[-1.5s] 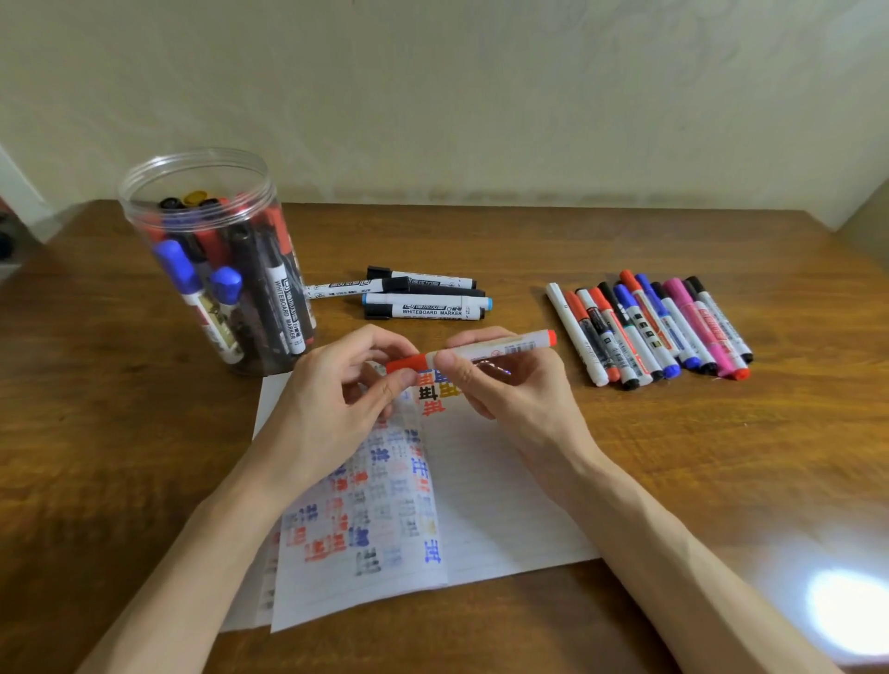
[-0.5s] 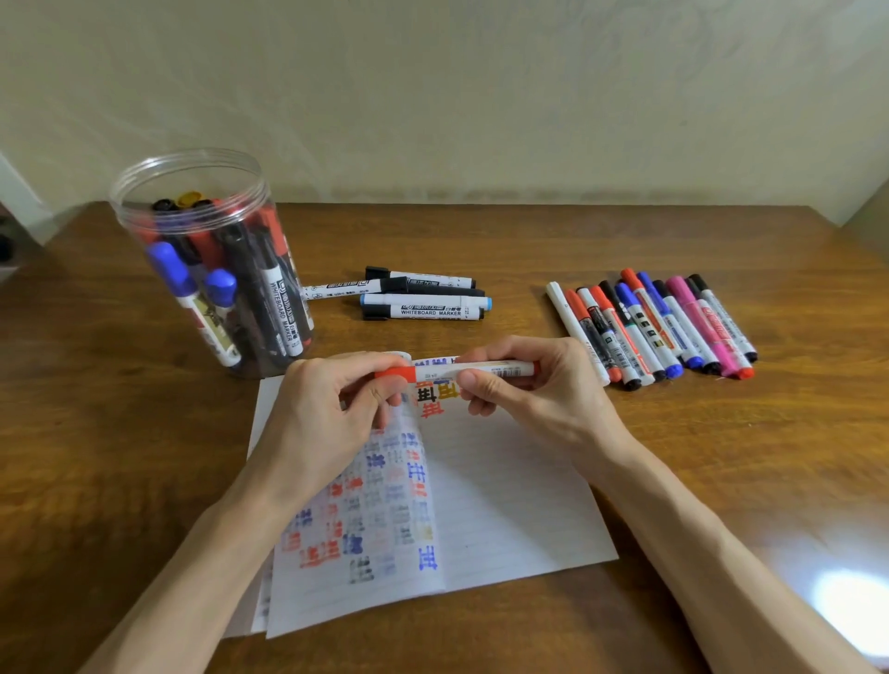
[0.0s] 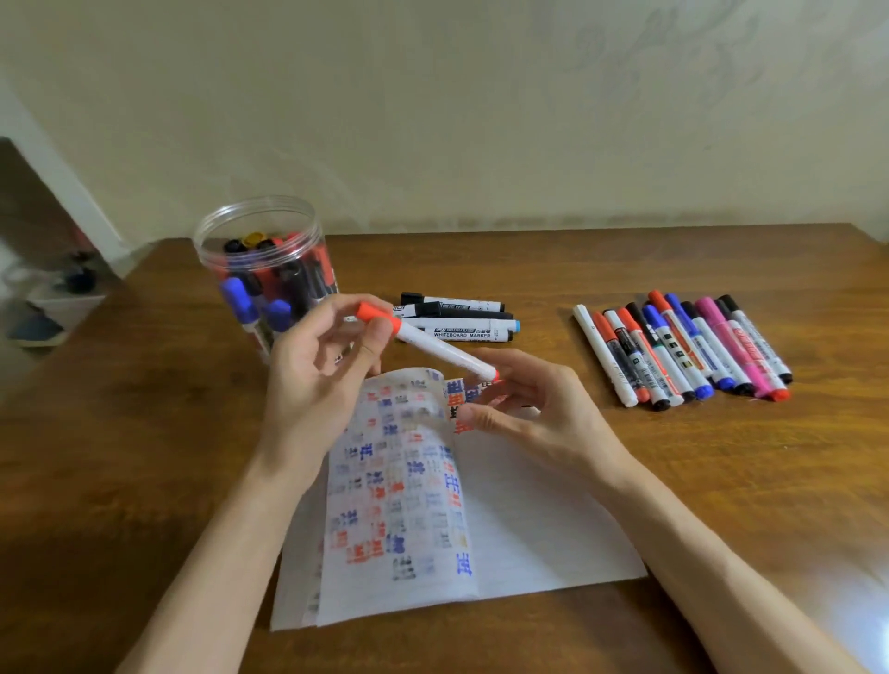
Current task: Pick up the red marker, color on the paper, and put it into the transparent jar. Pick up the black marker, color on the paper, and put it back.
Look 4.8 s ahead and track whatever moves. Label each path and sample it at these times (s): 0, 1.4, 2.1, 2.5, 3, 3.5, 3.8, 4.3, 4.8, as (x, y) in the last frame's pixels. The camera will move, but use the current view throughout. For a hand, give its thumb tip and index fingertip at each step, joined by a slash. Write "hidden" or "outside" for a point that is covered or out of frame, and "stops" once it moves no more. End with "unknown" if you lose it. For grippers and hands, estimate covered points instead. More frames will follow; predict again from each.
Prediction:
red-capped white marker: (428, 342) (233, 238) hidden hidden hidden hidden hidden hidden hidden
black-capped whiteboard marker: (456, 333) (456, 333) (456, 333) (456, 333) (456, 333) (456, 333) (470, 335) (512, 345) (559, 339)
left hand: (384, 316)/(384, 309) (248, 236)/(201, 181) (320, 285)/(260, 274) (321, 288)/(268, 273) (334, 266)/(291, 223) (474, 354)/(472, 315) (479, 342)/(470, 323) (466, 370)/(462, 345) (448, 377)/(462, 376)
right hand: (464, 415)/(469, 351) (446, 418)/(444, 365) (449, 419)/(447, 368) (452, 413)/(449, 363) (462, 403)/(457, 363) (513, 379)/(505, 362) (522, 368)/(520, 347) (553, 328)/(541, 348) (535, 335)/(527, 375)

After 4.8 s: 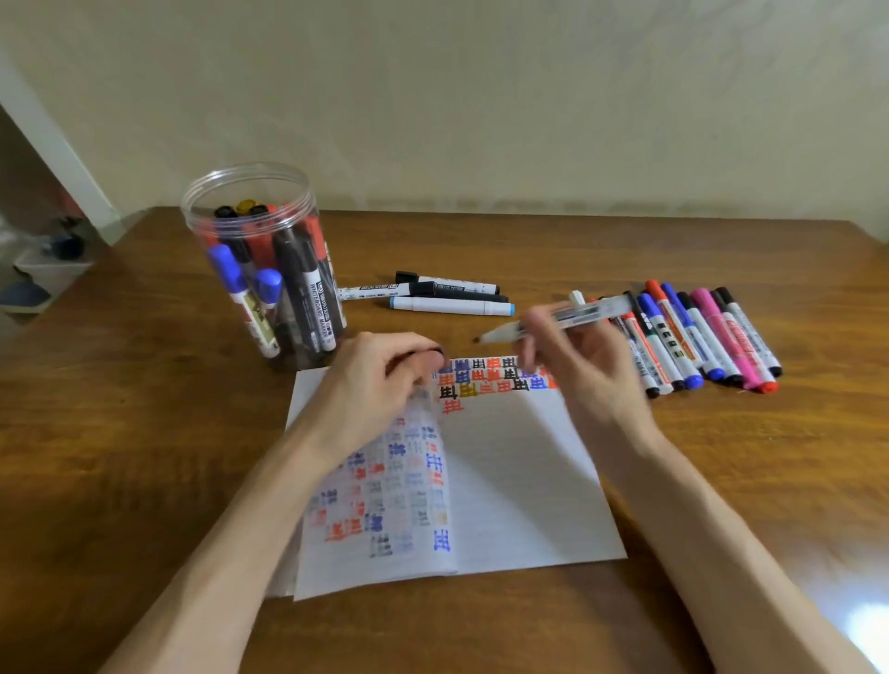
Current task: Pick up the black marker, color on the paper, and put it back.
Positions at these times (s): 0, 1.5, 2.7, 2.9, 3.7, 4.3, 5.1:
black-capped whiteboard marker: (553, 321) (524, 352) (532, 348) (536, 349) (522, 352) (534, 347) (550, 334)
left hand: (438, 354)/(453, 354) (443, 381)/(447, 360) (441, 377)/(445, 358) (440, 378)/(446, 359) (441, 378)/(445, 359) (442, 378)/(446, 360) (449, 382)/(444, 345)
right hand: (528, 315)/(518, 355) (486, 369)/(485, 376) (490, 372)/(494, 384) (496, 366)/(496, 379) (483, 372)/(488, 388) (493, 364)/(494, 381) (513, 339)/(507, 345)

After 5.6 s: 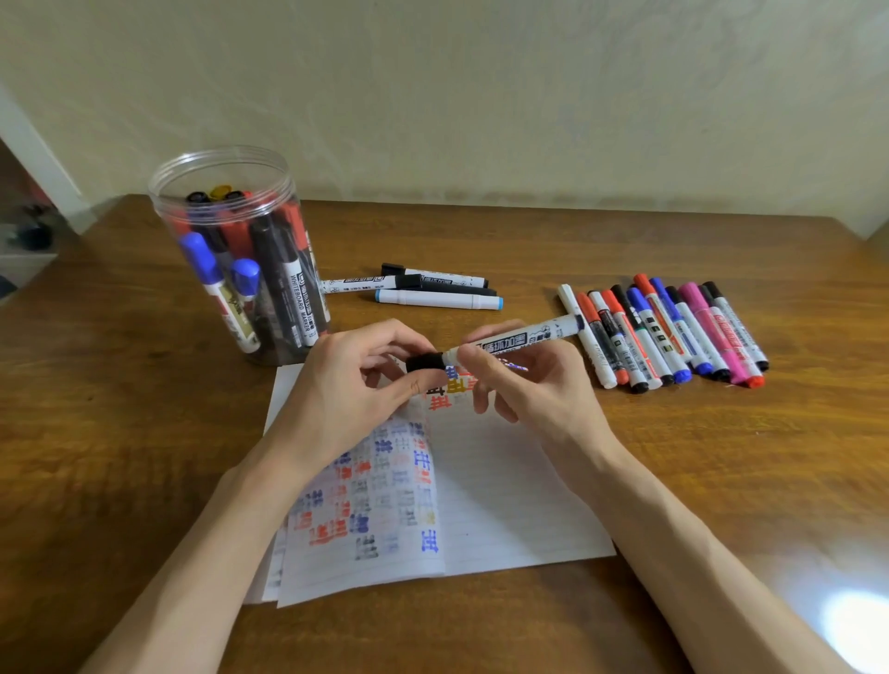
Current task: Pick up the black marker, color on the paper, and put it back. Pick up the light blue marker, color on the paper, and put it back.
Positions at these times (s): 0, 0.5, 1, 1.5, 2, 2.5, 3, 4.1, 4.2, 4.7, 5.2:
black-capped whiteboard marker: (500, 343) (459, 348) (466, 366) (601, 317) (621, 322) (602, 351) stops
white marker with light blue ends: (439, 299) (439, 299) (439, 299) (439, 299) (439, 299) (454, 314) (475, 324) (508, 326) (508, 329) (513, 327) (516, 325)
left hand: (440, 378)/(437, 349) (421, 361)/(419, 335) (430, 363)/(430, 331) (444, 337)/(447, 297) (464, 315)/(465, 279) (476, 316)/(470, 296) (469, 337)/(465, 299) (458, 348)/(461, 352) (459, 351)/(462, 352) (458, 352)/(468, 356) (466, 357)/(471, 354)
right hand: (471, 352)/(467, 354) (498, 349)/(492, 348) (478, 382)/(484, 371) (562, 325)/(581, 323) (582, 332)/(593, 329) (562, 322)/(577, 320) (513, 320)/(518, 317) (485, 328)/(474, 336) (486, 328)/(474, 339) stops

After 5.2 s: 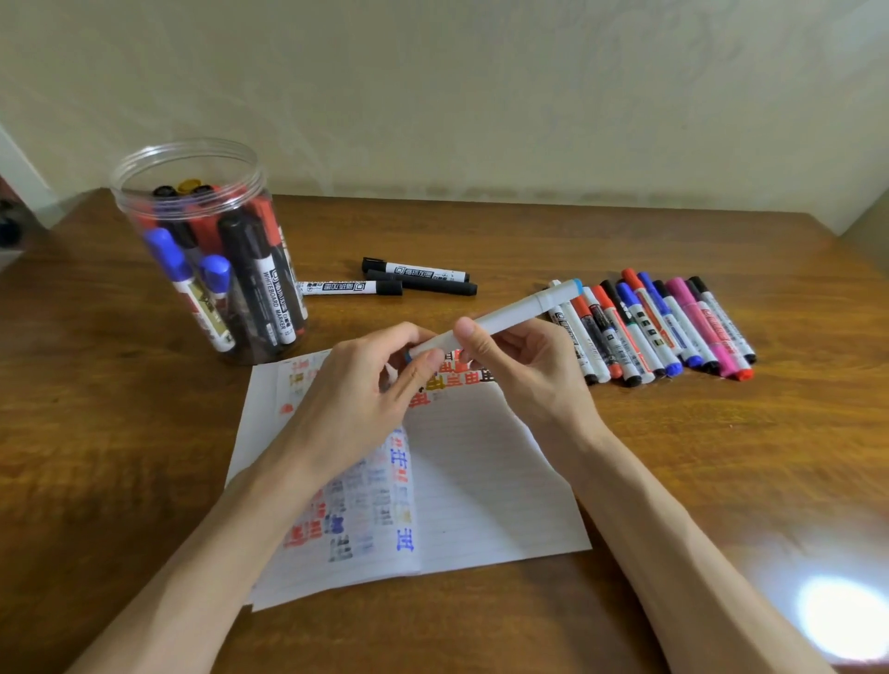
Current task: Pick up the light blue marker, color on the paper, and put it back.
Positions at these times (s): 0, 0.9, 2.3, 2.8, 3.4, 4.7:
left hand: (442, 353)/(448, 351) (444, 352)/(453, 347) (400, 352)/(401, 347) stops
right hand: (463, 329)/(455, 338) (458, 322)/(450, 347) (453, 350)/(460, 364) (452, 351)/(457, 370) stops

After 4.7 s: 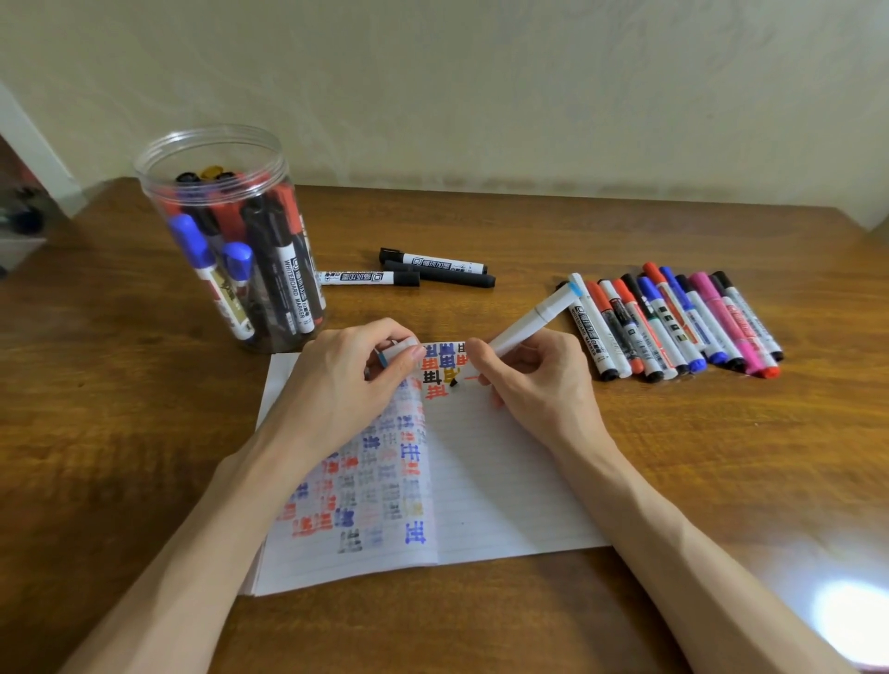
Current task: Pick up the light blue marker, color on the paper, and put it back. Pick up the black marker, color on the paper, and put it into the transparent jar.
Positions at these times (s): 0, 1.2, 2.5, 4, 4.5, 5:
white marker with light blue ends: (522, 328) (530, 325) (513, 324) (496, 307) (585, 317) (579, 311)
left hand: (423, 347)/(423, 338) (423, 349)/(423, 339) (431, 348)/(438, 328) (420, 308)/(418, 270) (416, 323)/(431, 302) (413, 296)/(405, 243)
right hand: (471, 340)/(480, 363) (483, 338)/(487, 354) (488, 324)/(465, 329) (488, 352)/(498, 347) (565, 335)/(583, 314) (557, 324)/(574, 310)

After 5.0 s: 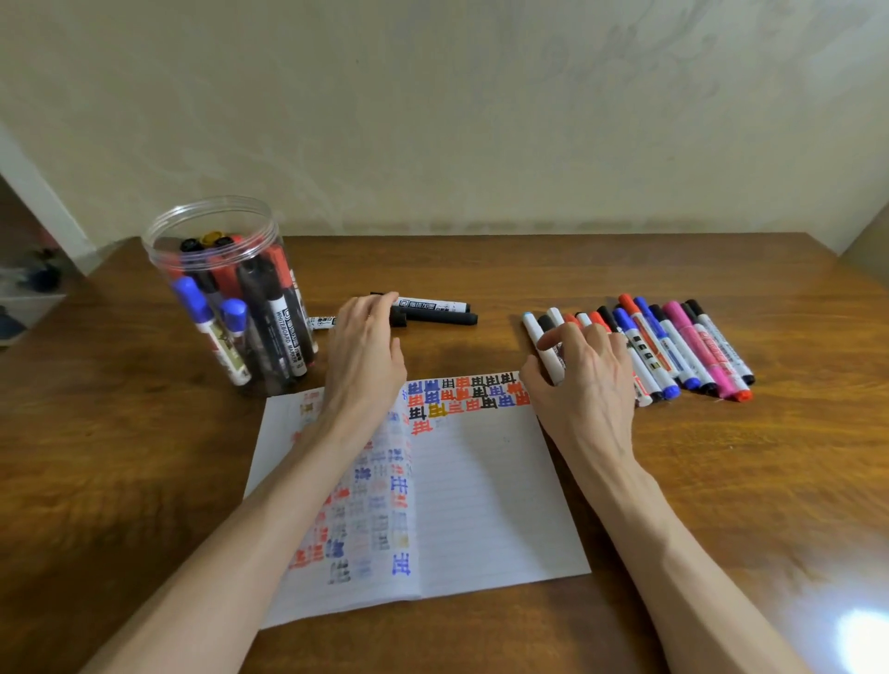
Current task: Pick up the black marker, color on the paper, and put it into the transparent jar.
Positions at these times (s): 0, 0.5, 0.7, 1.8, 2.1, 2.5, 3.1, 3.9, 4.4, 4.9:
black-capped whiteboard marker with barcode: (328, 322) (364, 326) (367, 328) (480, 357) (508, 328) (487, 353) (442, 377) (445, 381) (448, 381) (455, 379)
left hand: (399, 337)/(389, 288) (408, 337)/(396, 315) (409, 337)/(400, 318) (443, 390)/(456, 378) (409, 374)/(422, 391) (396, 378)/(409, 379) (398, 369)/(404, 369) stops
right hand: (535, 357)/(550, 344) (529, 361)/(539, 349) (525, 361)/(536, 348) (465, 354)/(455, 380) (514, 325)/(503, 353) (493, 338)/(479, 365) (454, 381)/(453, 398) (451, 390)/(452, 401) (450, 391)/(452, 405) (459, 386)/(461, 402)

